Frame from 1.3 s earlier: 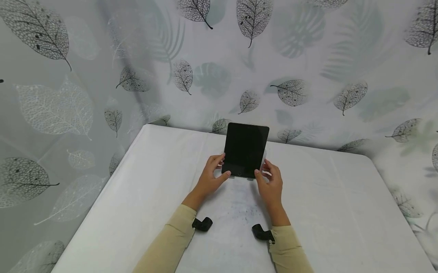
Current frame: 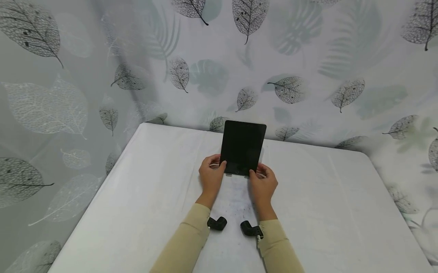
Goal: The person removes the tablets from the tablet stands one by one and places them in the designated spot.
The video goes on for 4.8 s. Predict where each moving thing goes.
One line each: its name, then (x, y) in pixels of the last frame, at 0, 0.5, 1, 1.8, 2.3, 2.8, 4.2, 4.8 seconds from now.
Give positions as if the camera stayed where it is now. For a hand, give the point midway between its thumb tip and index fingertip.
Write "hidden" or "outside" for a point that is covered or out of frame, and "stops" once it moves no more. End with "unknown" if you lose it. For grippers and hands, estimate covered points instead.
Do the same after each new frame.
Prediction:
black tablet: (242, 148) (242, 148) (244, 148) (256, 148) (264, 150) (275, 150) (283, 159) (282, 166)
left hand: (225, 158) (225, 159) (227, 160) (236, 163) (245, 168) (254, 172) (266, 177) (268, 178)
right hand: (257, 167) (257, 168) (258, 168) (270, 166) (278, 167) (288, 169) (299, 176) (300, 178)

